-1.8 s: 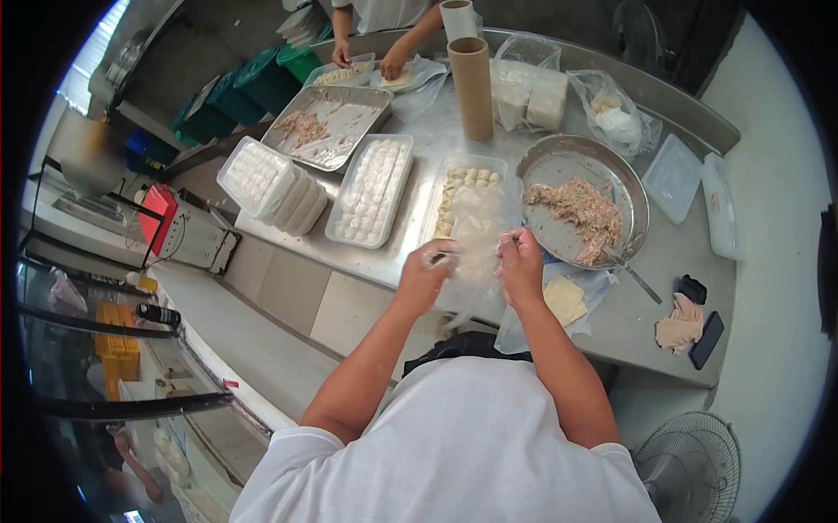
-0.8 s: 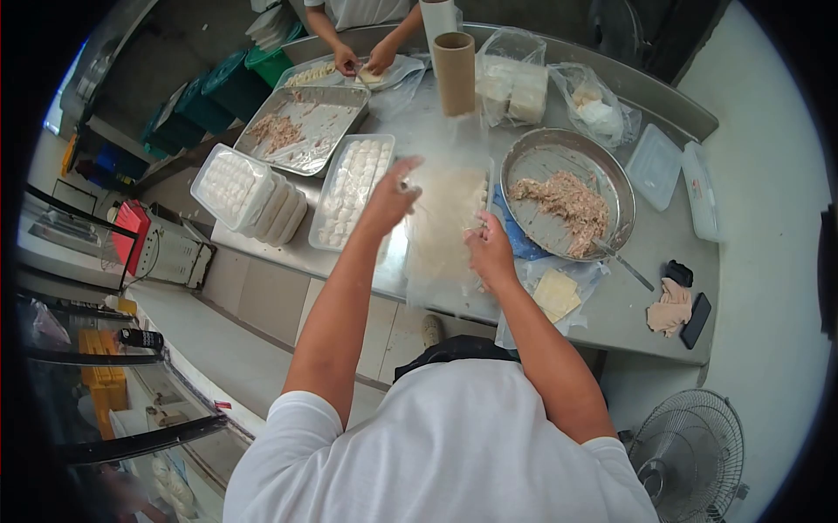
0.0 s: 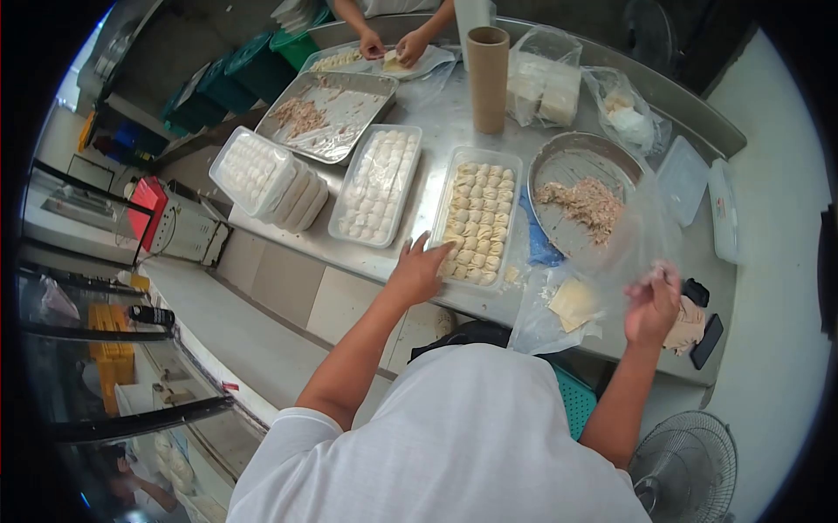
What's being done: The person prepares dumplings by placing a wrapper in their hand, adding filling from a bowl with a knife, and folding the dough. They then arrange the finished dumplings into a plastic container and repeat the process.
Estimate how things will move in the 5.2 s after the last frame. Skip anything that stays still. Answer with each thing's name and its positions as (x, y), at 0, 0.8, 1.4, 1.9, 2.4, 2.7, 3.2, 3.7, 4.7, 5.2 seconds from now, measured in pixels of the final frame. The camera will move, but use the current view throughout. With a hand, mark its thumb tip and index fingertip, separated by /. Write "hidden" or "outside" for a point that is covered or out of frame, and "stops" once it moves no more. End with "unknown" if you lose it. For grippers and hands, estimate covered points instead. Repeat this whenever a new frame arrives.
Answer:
clear plastic sheet: (635, 242) (650, 300) (648, 309) (633, 300) (636, 295) (652, 320) (663, 359) (671, 336) (670, 313) (677, 339)
left hand: (435, 271)/(450, 241) (440, 234)/(451, 227) (451, 197)/(459, 192) (456, 192)/(457, 172) (440, 214)/(430, 209) (432, 227)/(422, 224) (431, 215)/(422, 218) (428, 218)/(421, 221) (465, 188)/(460, 168) (490, 192)/(487, 170)
right hand: (654, 267)/(654, 259) (655, 327)/(654, 321) (643, 336)/(643, 329) (634, 333)/(633, 328) (631, 330)/(630, 327) (664, 341)/(663, 337) (692, 359)/(691, 356) (686, 317)/(694, 307) (679, 287)/(682, 283) (660, 338)/(686, 336)

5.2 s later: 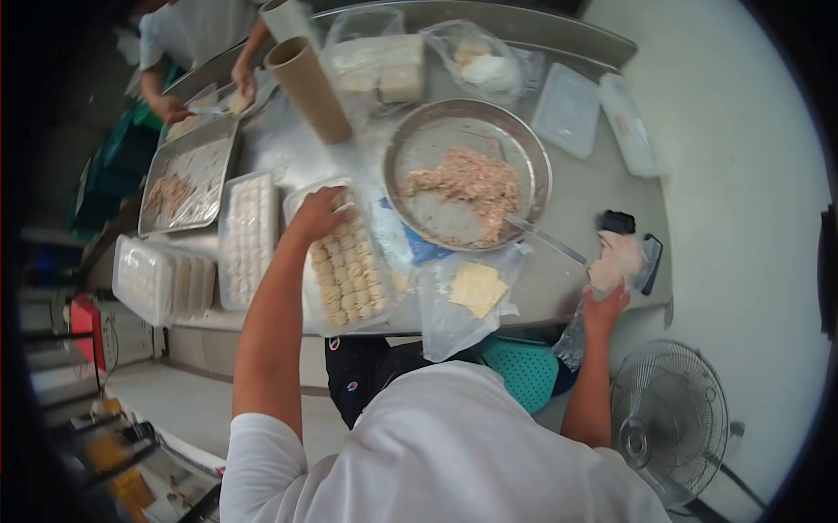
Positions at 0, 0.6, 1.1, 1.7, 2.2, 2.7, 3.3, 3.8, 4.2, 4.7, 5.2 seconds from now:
clear plastic sheet: (609, 281) (613, 234) (598, 258) (591, 282) (584, 278) (597, 260) stops
metal knife: (550, 242) (550, 242) (550, 242) (550, 242) (550, 242) (550, 242) (550, 242) (550, 242) (526, 225) (541, 223) (510, 232)
left hand: (351, 208)/(343, 185) (351, 205)/(344, 185) (350, 211)/(343, 190) (559, 334)/(576, 313) (563, 285)/(573, 266) (363, 253)/(364, 233) (339, 206)/(339, 191) (341, 211)/(343, 191) (347, 207)/(341, 184) (462, 313)/(470, 293) (459, 301)/(460, 292)
right hand: (590, 285)/(620, 274) (625, 199)/(632, 188) (627, 231)/(626, 210) (627, 265)/(635, 253) (607, 268)/(617, 256) (624, 236)/(632, 228) (381, 324)/(384, 318) (368, 322)/(373, 316) (527, 246)/(531, 236) (559, 232)/(558, 235) (538, 234)/(533, 231)

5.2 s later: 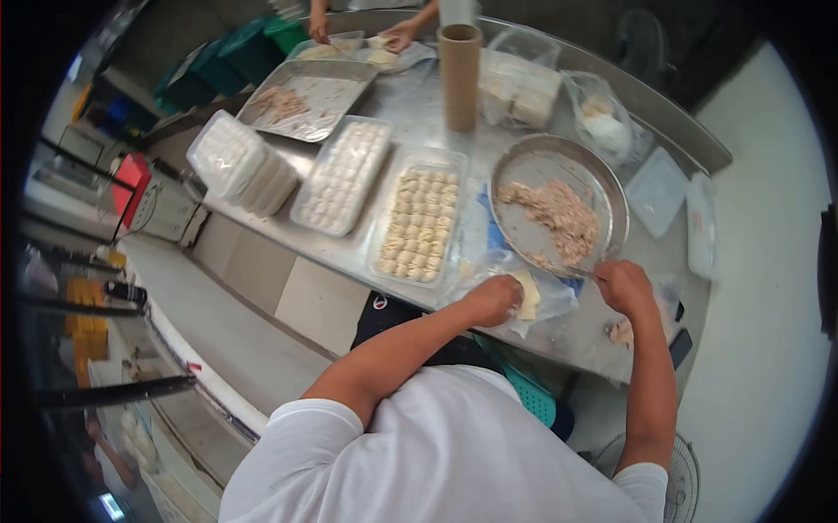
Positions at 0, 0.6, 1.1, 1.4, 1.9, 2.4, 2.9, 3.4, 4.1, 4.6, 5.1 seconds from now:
metal knife: (576, 271) (579, 275) (580, 274) (546, 273) (563, 269) (554, 273) (559, 270) (565, 280) (542, 308) (536, 309) (534, 312)
yellow dumpling wrapper: (525, 294) (525, 293) (498, 250) (520, 242) (521, 244) (521, 250) (507, 240) (544, 233) (541, 258) (536, 258) (534, 261)
left hand: (509, 310)/(513, 303) (513, 295)/(517, 288) (485, 228)/(500, 221) (503, 221)/(526, 222) (502, 218)/(526, 219) (504, 220)/(532, 226) (486, 213)/(516, 214) (490, 211)/(518, 213) (520, 285)/(526, 270) (525, 282)/(523, 269) (516, 285)/(525, 270)
right hand: (603, 276)/(599, 273) (590, 292)/(591, 285) (592, 293)/(593, 282) (575, 301)/(574, 287) (585, 302)/(585, 283) (586, 303)/(580, 284) (582, 301)/(579, 282) (578, 308)/(578, 292) (553, 336)/(550, 319) (549, 338)/(545, 320) (546, 341)/(542, 322)

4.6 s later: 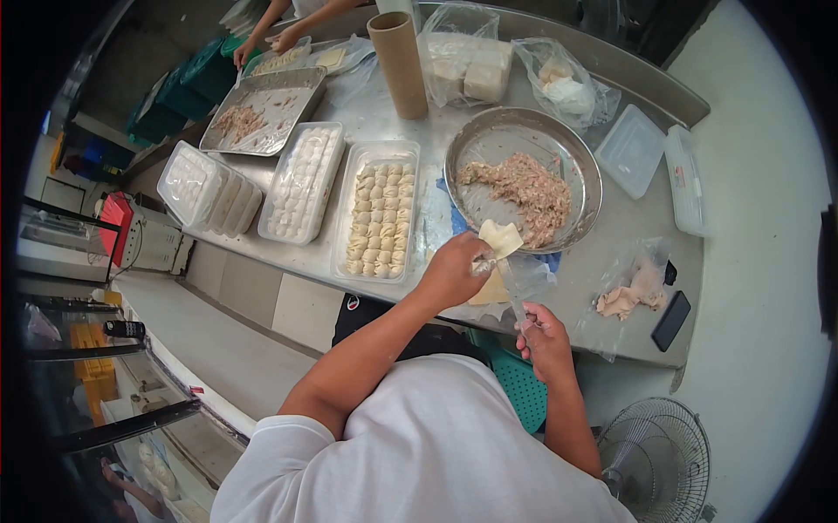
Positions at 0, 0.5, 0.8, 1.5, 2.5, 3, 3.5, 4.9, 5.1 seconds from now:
metal knife: (512, 290) (510, 293) (510, 294) (514, 306) (509, 301) (509, 301) (539, 295) (533, 256) (500, 232)
yellow dumpling wrapper: (499, 238) (498, 241) (498, 242) (493, 261) (498, 249) (496, 253) (512, 252) (440, 240) (458, 244)
yellow dumpling wrapper: hidden hidden hidden hidden hidden (466, 247) (466, 280) stops
left hand: (489, 265)/(485, 251) (480, 269)/(486, 252) (481, 271)/(487, 252) (469, 234)/(470, 231) (481, 267)/(484, 248) (457, 229)/(458, 217) (463, 259)/(466, 254) (462, 239)/(456, 240) (466, 233)/(478, 232)
right hand: (524, 320)/(519, 302) (521, 324)/(516, 304) (520, 325)/(516, 304) (525, 329)/(522, 313) (515, 329)/(515, 310) (521, 326)/(517, 315) (557, 316)/(555, 304) (517, 279)/(522, 274) (466, 261)/(467, 260)

